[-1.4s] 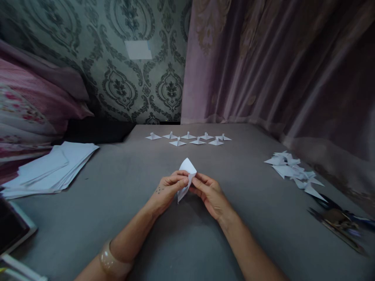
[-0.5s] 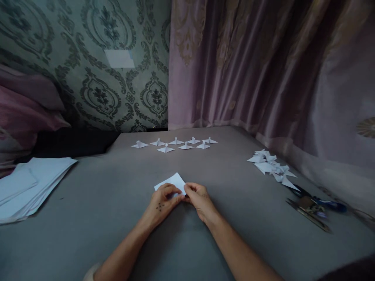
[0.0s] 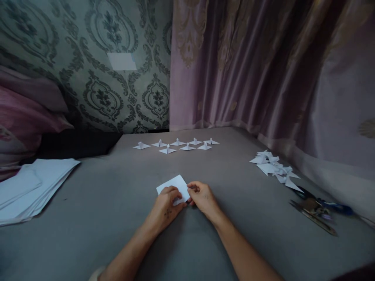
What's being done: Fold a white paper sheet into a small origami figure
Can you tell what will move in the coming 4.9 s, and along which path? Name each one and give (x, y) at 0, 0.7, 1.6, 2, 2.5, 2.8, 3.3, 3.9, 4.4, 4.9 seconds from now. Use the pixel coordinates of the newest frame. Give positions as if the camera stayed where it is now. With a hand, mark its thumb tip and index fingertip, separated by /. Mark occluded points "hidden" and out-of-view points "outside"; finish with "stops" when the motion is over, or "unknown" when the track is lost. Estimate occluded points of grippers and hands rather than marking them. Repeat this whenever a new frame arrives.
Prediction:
white paper square: (175, 187) (173, 190) (184, 181) (176, 191) (181, 191) (179, 188) (179, 196) (179, 197) (174, 185) (169, 184)
left hand: (185, 203)/(183, 201) (179, 194)/(178, 200) (175, 192)/(176, 189) (167, 181)/(167, 187) (174, 184)/(167, 179) (182, 190)/(184, 183) (181, 188)/(183, 186) (180, 188)/(185, 187) (166, 181)/(169, 182) (152, 175)/(169, 178)
right hand: (188, 191)/(186, 187) (184, 193)/(185, 185) (192, 176)/(196, 184) (188, 185)/(189, 191) (186, 183)/(198, 192) (182, 186)/(182, 192) (182, 187)/(180, 187) (182, 189)/(179, 189) (178, 239)/(176, 252) unknown

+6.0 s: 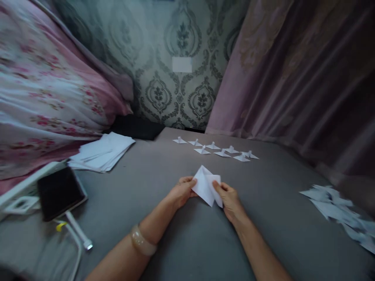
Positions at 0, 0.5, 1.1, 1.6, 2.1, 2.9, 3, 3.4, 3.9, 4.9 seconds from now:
white paper square: (213, 188) (213, 172) (198, 186) (202, 188) (200, 186) (203, 195) (203, 197) (203, 195) stops
white paper square: (202, 183) (108, 135) (118, 141) stops
left hand: (200, 178)/(201, 181) (117, 131)/(113, 131) (161, 155)/(160, 147) (198, 203)/(203, 194) (175, 188)/(190, 180) (191, 199)/(198, 200) (193, 203)/(197, 204) (193, 194)/(192, 202) (192, 189)/(190, 197) (193, 188)/(188, 197)
right hand: (212, 181)/(213, 187) (221, 175)/(220, 171) (207, 202)/(194, 195) (234, 199)/(224, 193) (201, 204)/(199, 198) (217, 207)/(206, 201) (215, 210)/(207, 208) (214, 198)/(217, 209) (213, 192)/(215, 201) (214, 192)/(217, 200)

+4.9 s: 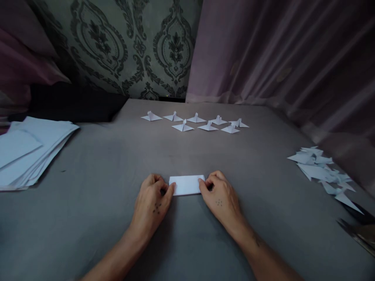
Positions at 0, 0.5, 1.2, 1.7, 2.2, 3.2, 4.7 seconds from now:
left hand: (174, 184)/(169, 195) (172, 183)/(168, 194) (172, 183)/(168, 193) (175, 190)/(182, 191) (163, 208)/(181, 196) (175, 202)/(172, 204) (179, 191)/(178, 202)
right hand: (202, 180)/(206, 189) (200, 179)/(206, 189) (201, 179)/(206, 187) (200, 188)/(192, 190) (183, 223)/(179, 196) (215, 209)/(210, 196) (193, 191)/(196, 200)

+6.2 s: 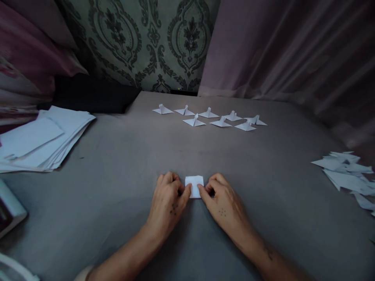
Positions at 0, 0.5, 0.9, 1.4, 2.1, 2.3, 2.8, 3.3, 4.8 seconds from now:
white paper square: (194, 187) (196, 188) (195, 189) (195, 196) (196, 196) (195, 192) (195, 196) (195, 195) (195, 189)
left hand: (190, 185)/(185, 196) (193, 192)/(195, 192) (186, 203)/(194, 197) (183, 214)/(190, 206) (188, 219)/(197, 203) (193, 219)/(201, 202) (193, 220)/(204, 205) (193, 224)/(202, 206) (190, 183)/(193, 179)
right hand: (201, 185)/(208, 195) (202, 192)/(194, 192) (195, 222)/(193, 203) (200, 227)/(196, 204) (213, 212)/(204, 202) (212, 203)/(203, 200) (212, 197)/(206, 199) (218, 217)/(199, 202) (205, 188)/(202, 183)

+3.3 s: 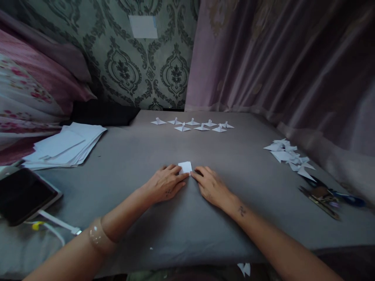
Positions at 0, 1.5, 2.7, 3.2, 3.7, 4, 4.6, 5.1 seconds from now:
left hand: (185, 183)/(191, 175) (182, 164)/(184, 162) (182, 160)/(183, 163) (180, 164)/(183, 165) (179, 169)/(181, 168) (178, 170)/(180, 171) (177, 170)/(179, 172) (174, 164)/(180, 163)
right hand: (201, 180)/(189, 174) (192, 165)/(190, 163) (190, 160)/(189, 163) (193, 165)/(188, 165) (193, 169)/(187, 166) (183, 168)/(183, 164) (190, 170)/(189, 165) (189, 165)/(188, 166)

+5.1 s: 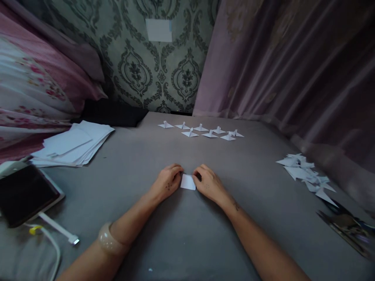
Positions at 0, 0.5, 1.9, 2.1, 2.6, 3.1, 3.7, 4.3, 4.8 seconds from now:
white paper square: (188, 182) (183, 171) (180, 186) (180, 187) (180, 189) (180, 185) (179, 184) (180, 181) (179, 180)
left hand: (179, 173)/(186, 172) (189, 172)/(189, 170) (189, 178)/(186, 180) (189, 180)/(186, 181) (189, 182)/(187, 182) (188, 177)/(187, 179) stops
right hand: (195, 176)/(194, 177) (192, 172)/(192, 173) (189, 179)/(189, 182) (187, 180)/(189, 182) (188, 184)/(190, 187) (187, 181)/(188, 183) stops

